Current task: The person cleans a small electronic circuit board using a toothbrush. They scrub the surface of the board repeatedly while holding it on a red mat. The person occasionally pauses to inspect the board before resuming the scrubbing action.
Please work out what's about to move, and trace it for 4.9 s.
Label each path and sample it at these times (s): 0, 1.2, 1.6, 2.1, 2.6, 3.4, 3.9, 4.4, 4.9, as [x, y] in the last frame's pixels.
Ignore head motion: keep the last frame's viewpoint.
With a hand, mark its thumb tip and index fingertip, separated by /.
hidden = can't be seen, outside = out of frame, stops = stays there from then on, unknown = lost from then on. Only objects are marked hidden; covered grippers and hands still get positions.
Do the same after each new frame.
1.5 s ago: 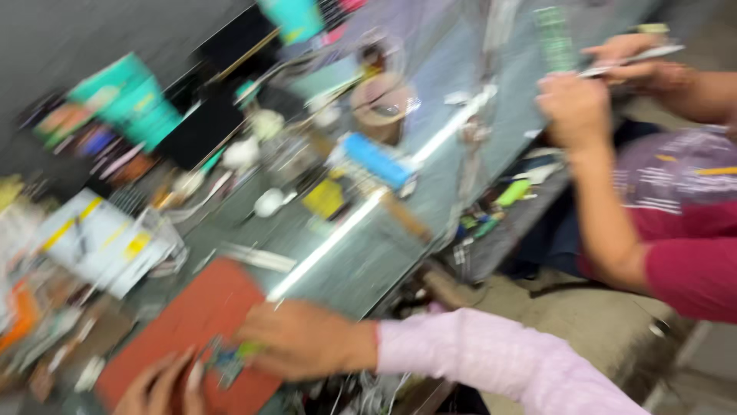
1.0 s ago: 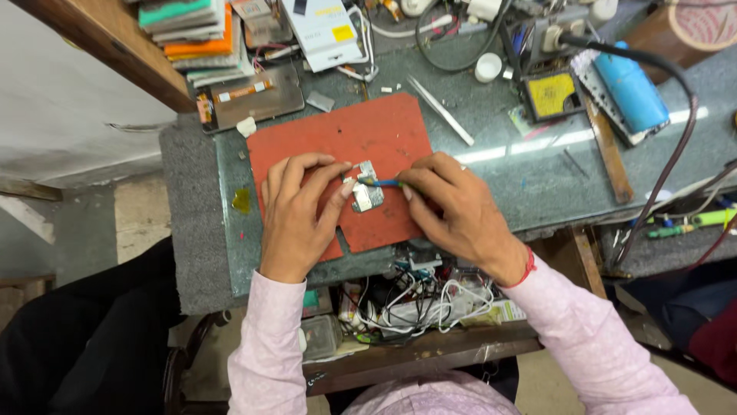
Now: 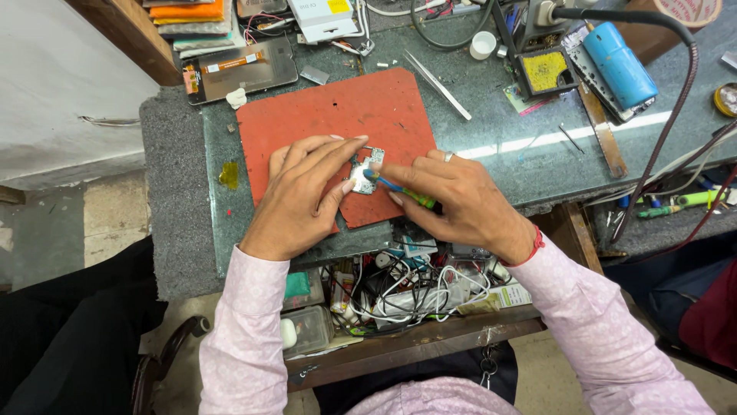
small circuit board: [366, 172] [364, 217] [364, 215] [372, 214] [373, 209] [373, 208] stops
left hand: [352, 188]/[362, 138] [347, 236]/[356, 187] [361, 241]/[354, 187] [362, 238]/[369, 180] [358, 226]/[370, 179] [361, 217]/[375, 183] [354, 217]/[369, 184] stops
right hand: [401, 200]/[381, 175] [408, 209]/[392, 193] [417, 195]/[405, 187] [412, 201]/[406, 193] [412, 199]/[404, 193] [425, 202]/[398, 185] [424, 203]/[402, 184] stops

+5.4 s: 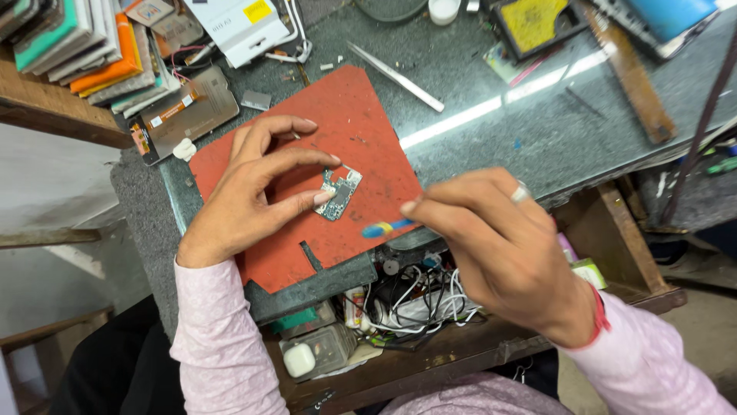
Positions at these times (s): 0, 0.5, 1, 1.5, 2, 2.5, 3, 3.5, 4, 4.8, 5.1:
blue and green toothbrush: [409, 222] [434, 286] [445, 290] [444, 296] [439, 304] [440, 260] [408, 235] [383, 201] [372, 185] [381, 165] [383, 162]
small circuit board: [337, 194] [345, 163] [331, 174] [319, 176] [319, 185] [358, 203] [380, 237] [357, 220] [352, 203] [360, 180] [362, 180]
left hand: [327, 205]/[333, 167] [341, 169]/[330, 137] [325, 180]/[322, 148] [310, 182]/[313, 146] [310, 190]/[312, 156] [347, 211]/[352, 178] [375, 224]/[380, 209] [361, 206]/[350, 178] [349, 191]/[335, 144] [350, 179]/[339, 124] [353, 179]/[340, 126]
right hand: [450, 221]/[419, 204] [452, 283]/[443, 269] [446, 296]/[448, 275] [448, 300]/[447, 282] [445, 310]/[444, 292] [468, 268]/[449, 251] [424, 240]/[405, 229] [402, 201]/[384, 195] [396, 186]/[366, 185] [406, 171]/[372, 172] [410, 169]/[376, 170]

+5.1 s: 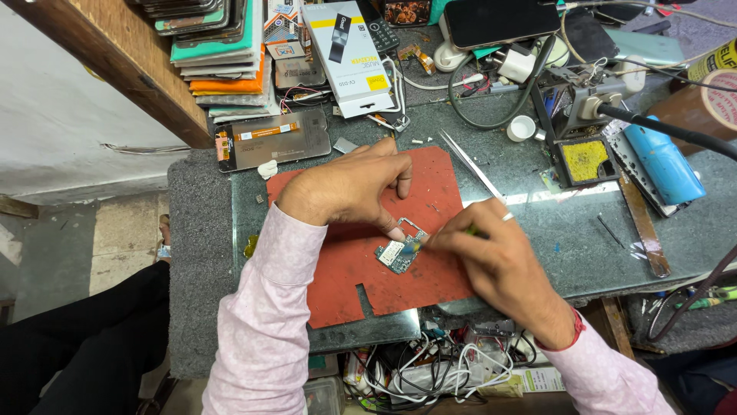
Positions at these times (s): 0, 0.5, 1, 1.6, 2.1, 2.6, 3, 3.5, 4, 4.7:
blue and green toothbrush: [435, 239] [436, 240] [440, 231] [433, 244] [439, 234] [449, 229] [446, 233] [445, 229] [442, 233] [438, 247]
right hand: [457, 251]/[430, 245] [459, 251]/[430, 248] [466, 244]/[435, 238] [456, 253]/[425, 246] [466, 243]/[435, 236] [468, 243]/[439, 231] [464, 248]/[435, 239] [467, 244]/[437, 235] [464, 247]/[437, 236] [462, 251]/[436, 241]

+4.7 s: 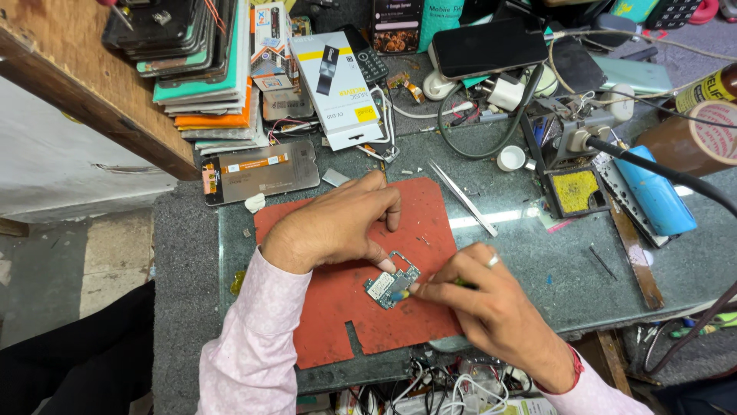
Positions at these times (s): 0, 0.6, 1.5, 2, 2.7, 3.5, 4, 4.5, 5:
blue and green toothbrush: [426, 288] [427, 282] [436, 271] [435, 270] [428, 281] [433, 271] [428, 273] stops

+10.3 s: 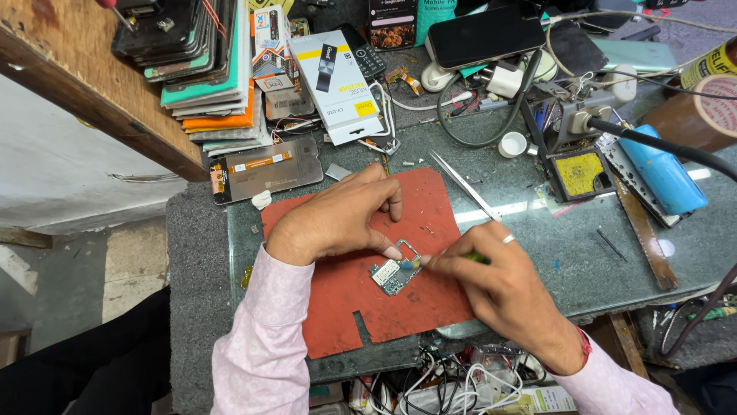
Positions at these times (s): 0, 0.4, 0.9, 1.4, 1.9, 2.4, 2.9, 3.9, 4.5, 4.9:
blue and green toothbrush: [435, 261] [429, 273] [428, 276] [423, 275] [432, 260] [442, 249] [435, 257] [435, 259] [436, 259] [439, 251]
small circuit board: [396, 270] [396, 271] [396, 270] [396, 270] [397, 271] [398, 269] [400, 266] [399, 265] [400, 262] [404, 252]
left hand: [395, 263]/[387, 217] [395, 263]/[387, 217] [396, 264]/[388, 218] [394, 264]/[388, 218] [394, 262]/[390, 217] [395, 259]/[391, 218] [405, 253]/[389, 216] [391, 269]/[403, 235] [410, 242]/[398, 227] [400, 245]/[396, 222]
right hand: [458, 275]/[426, 267] [457, 282]/[422, 272] [446, 287]/[416, 278] [447, 285]/[412, 274] [453, 278]/[423, 266] [462, 263]/[439, 238] [454, 271]/[432, 248] [459, 273]/[438, 255] [458, 268]/[433, 251] [458, 258]/[435, 244]

